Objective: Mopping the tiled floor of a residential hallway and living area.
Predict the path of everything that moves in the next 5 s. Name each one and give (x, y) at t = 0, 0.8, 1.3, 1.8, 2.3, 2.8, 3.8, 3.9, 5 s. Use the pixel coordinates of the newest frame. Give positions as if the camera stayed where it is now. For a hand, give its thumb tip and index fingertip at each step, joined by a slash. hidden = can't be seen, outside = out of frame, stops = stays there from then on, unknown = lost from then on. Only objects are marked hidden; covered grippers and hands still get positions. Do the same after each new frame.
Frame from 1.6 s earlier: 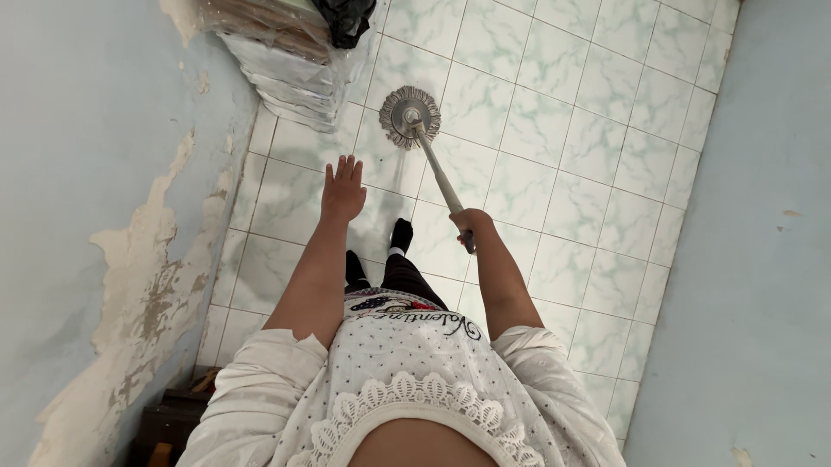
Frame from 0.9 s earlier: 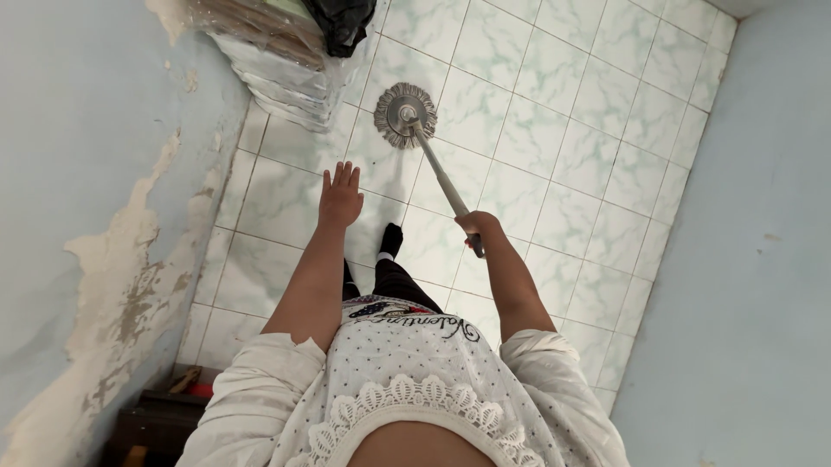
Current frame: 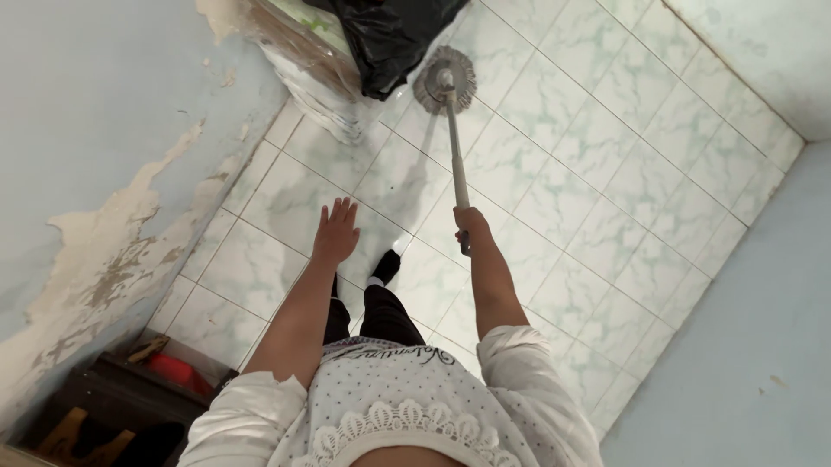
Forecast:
gray spin mop with round head: (454, 140) (439, 201) (431, 223) (421, 225) (436, 193) (460, 138) (428, 195) (420, 207) (409, 249)
left hand: (358, 229)/(354, 202) (342, 245)/(340, 218) (348, 238)/(348, 209) (342, 239)/(343, 212) (348, 232)/(346, 205) (345, 230)/(337, 204) (333, 243)/(330, 214) (329, 247)/(327, 219) (336, 266)/(340, 238)
right hand: (455, 207)/(460, 222) (440, 268)/(448, 281) (437, 289)/(448, 303) (424, 291)/(431, 305) (433, 257)/(439, 272) (452, 189)/(454, 205) (422, 270)/(427, 280) (417, 279)/(423, 288) (411, 306)/(422, 318)

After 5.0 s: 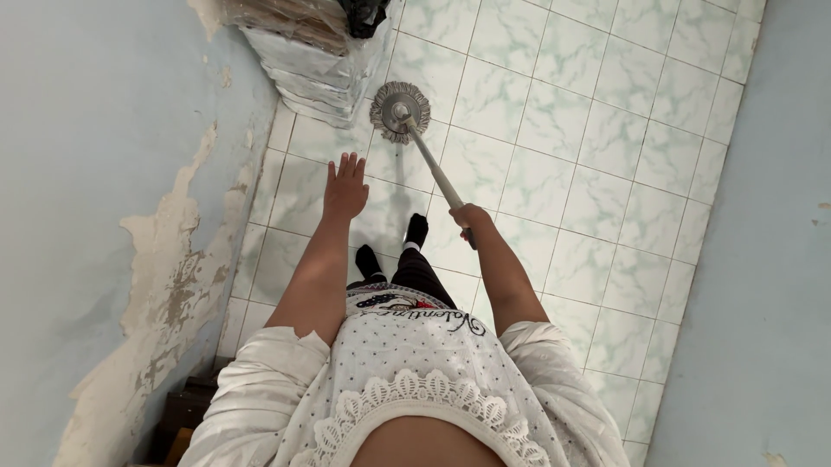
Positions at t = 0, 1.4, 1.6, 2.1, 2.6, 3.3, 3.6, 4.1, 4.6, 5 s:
gray spin mop with round head: (428, 157) (454, 102) (457, 114) (467, 158) (464, 144) (476, 64) (467, 77) (449, 130) (441, 142) (442, 127)
left hand: (367, 185)/(362, 157) (386, 172)/(377, 146) (395, 171)/(388, 146) (391, 177)/(386, 152) (376, 177)/(369, 152) (391, 155)/(381, 131) (381, 172)/(372, 149) (375, 176)/(368, 149) (366, 168)/(357, 138) (369, 167)/(357, 140)
right hand: (449, 209)/(462, 222) (480, 157)/(490, 177) (482, 173)/(493, 194) (498, 220)/(509, 242) (485, 196)/(498, 215) (487, 107)/(499, 126) (470, 123)/(478, 141) (467, 192)/(479, 208) (462, 200)/(477, 216) (461, 184)/(474, 204)

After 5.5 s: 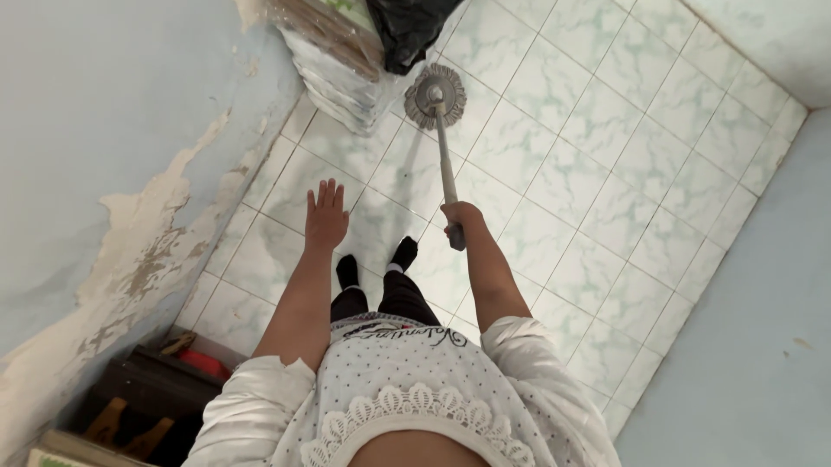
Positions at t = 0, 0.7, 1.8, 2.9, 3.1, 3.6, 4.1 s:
gray spin mop with round head: (443, 148) (419, 202) (411, 203) (430, 176) (435, 171) (444, 207) (446, 171)
left hand: (347, 211)/(340, 183) (353, 215)/(351, 187) (346, 214)/(342, 185) (355, 213)/(352, 185) (349, 213)/(345, 185) (362, 217)/(359, 188) (347, 219)/(342, 191)
right hand: (440, 208)/(450, 225) (434, 267)/(447, 280) (429, 261)/(441, 279) (447, 240)/(457, 260) (457, 236)/(467, 255) (469, 269)/(481, 290) (451, 224)/(459, 239)

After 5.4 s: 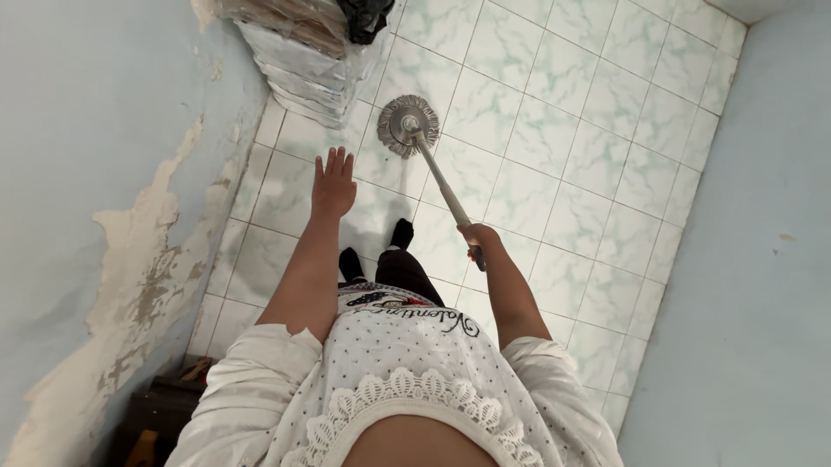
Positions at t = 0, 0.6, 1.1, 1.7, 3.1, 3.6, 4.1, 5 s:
gray spin mop with round head: (434, 167) (439, 108) (445, 103) (446, 170) (449, 71) (436, 101) (427, 150) (424, 176)
left hand: (355, 183)/(350, 153) (361, 166)/(354, 137) (366, 175)/(361, 147) (374, 185)/(372, 157) (371, 172)/(362, 146) (368, 183)/(359, 158) (354, 198)/(347, 171) (356, 205)/(352, 177)
right hand: (457, 224)/(469, 243) (452, 160)/(463, 180) (459, 158)/(468, 179) (468, 235)/(478, 256) (436, 135)/(442, 141) (445, 178)/(447, 185) (459, 237)/(464, 240) (434, 228)/(439, 232)

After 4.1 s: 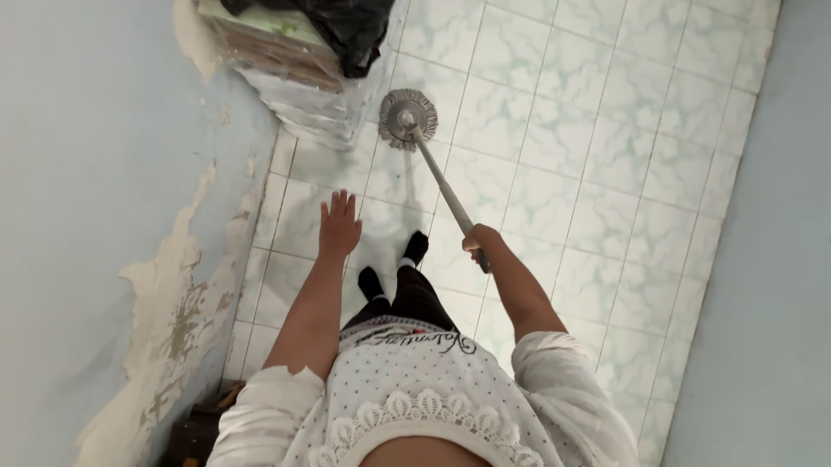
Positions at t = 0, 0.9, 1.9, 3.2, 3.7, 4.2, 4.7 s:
gray spin mop with round head: (432, 163) (429, 192) (410, 196) (457, 156) (453, 129) (445, 109) (509, 60)
left hand: (361, 220)/(352, 193) (363, 227)/(357, 199) (354, 229)/(348, 201) (468, 175)/(470, 138) (469, 139)/(466, 112) (471, 112)/(472, 89) (542, 55)/(551, 23)
right hand: (471, 249)/(476, 251) (442, 243)/(448, 247) (417, 236)/(422, 241) (485, 134)/(472, 146) (492, 125)/(474, 136) (530, 147)/(518, 152) (541, 142)/(530, 145)

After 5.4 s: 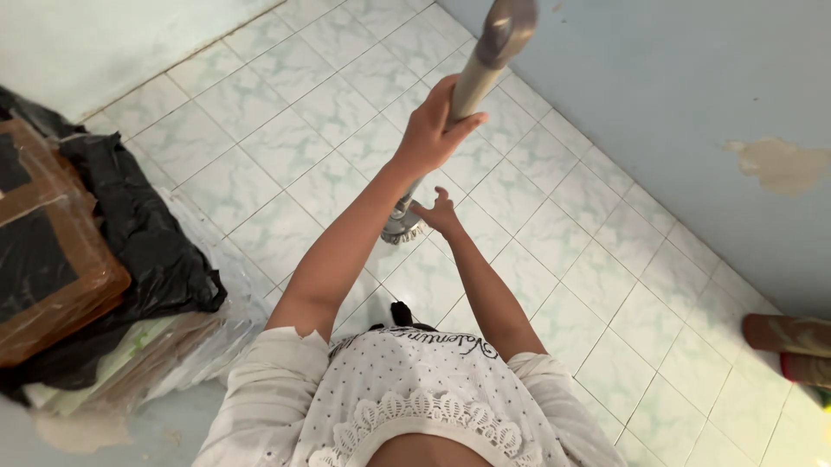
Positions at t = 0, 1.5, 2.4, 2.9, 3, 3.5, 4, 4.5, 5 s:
gray spin mop with round head: (432, 145) (604, 259) (711, 354) (769, 391) (774, 396) (794, 433) outside outside outside
left hand: (484, 117)/(468, 79) (432, 221)/(427, 189) (539, 261)/(550, 233) (593, 281)/(607, 255) (600, 283)/(615, 257) (628, 301)/(644, 277) (665, 329)/(687, 309) (721, 335)/(750, 322) (744, 341)/(777, 333)
right hand: (410, 207)/(438, 189) (567, 240)/(567, 251) (670, 321)/(665, 330) (723, 357)/(717, 365) (729, 363)/(725, 369) (749, 394)/(745, 400) (770, 430)/(765, 433) (803, 439)/(799, 444) (820, 449)/(816, 454)

